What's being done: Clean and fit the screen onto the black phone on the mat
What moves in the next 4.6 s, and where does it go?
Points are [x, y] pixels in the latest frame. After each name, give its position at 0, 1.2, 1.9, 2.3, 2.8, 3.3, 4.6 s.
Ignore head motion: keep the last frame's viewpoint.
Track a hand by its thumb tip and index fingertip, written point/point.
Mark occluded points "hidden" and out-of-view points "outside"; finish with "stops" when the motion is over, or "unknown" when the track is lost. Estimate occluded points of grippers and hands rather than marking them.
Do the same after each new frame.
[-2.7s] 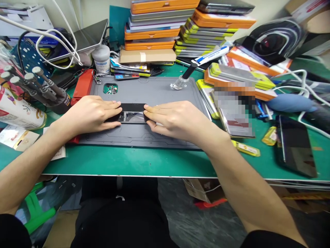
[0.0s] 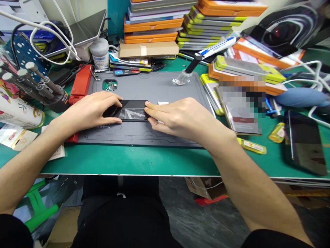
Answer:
left hand: [122, 121]/[120, 108] [121, 121]/[127, 98] [121, 121]/[127, 98] [121, 121]/[127, 98] [121, 122]/[127, 97] [122, 121]/[128, 92] [122, 119]/[128, 92]
right hand: [152, 115]/[147, 112] [149, 116]/[144, 101] [150, 115]/[144, 101] stops

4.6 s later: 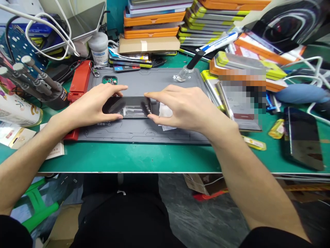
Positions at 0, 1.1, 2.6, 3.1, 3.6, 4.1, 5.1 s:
left hand: [122, 117]/[128, 89] [124, 119]/[127, 107] stops
right hand: [151, 112]/[145, 95] [150, 113]/[146, 102] [150, 113]/[145, 98] [150, 114]/[146, 99] [149, 114]/[147, 102] [149, 115]/[146, 101] [150, 114]/[144, 94]

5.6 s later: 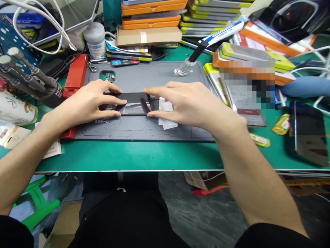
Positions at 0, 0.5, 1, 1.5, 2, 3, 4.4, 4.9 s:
right hand: [150, 112]/[143, 92] [149, 111]/[142, 92] [149, 111]/[142, 94] [149, 111]/[142, 94] [149, 111]/[142, 94] [149, 110]/[146, 100] [149, 102]/[142, 103] [145, 103]/[139, 98]

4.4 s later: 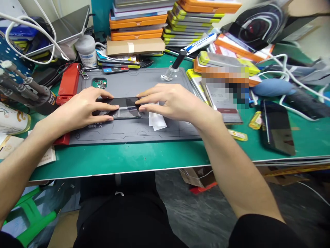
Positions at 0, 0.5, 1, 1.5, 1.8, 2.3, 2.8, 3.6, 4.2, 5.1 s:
white cleaning wipe: [157, 118] [157, 118] [157, 118] [157, 118] [157, 118] [157, 118] [157, 118] [157, 118] [145, 114] [149, 121]
right hand: [140, 107]/[134, 108] [137, 107]/[131, 103] [135, 107]/[130, 102] [141, 101]/[135, 105] [141, 99]/[133, 102] [139, 100]/[131, 102] [142, 103]/[135, 103] [142, 107]/[139, 98] [141, 104]/[142, 109] [145, 115]/[141, 123]

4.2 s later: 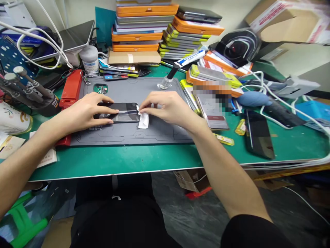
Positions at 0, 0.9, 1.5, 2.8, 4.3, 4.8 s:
white cleaning wipe: [143, 118] [147, 125] [145, 125] [135, 127] [130, 127] [135, 125]
right hand: [140, 110]/[141, 114] [143, 119]/[139, 127] [141, 118]/[134, 125] [133, 119]/[125, 124] [130, 134]/[121, 125] [133, 124]/[127, 122]

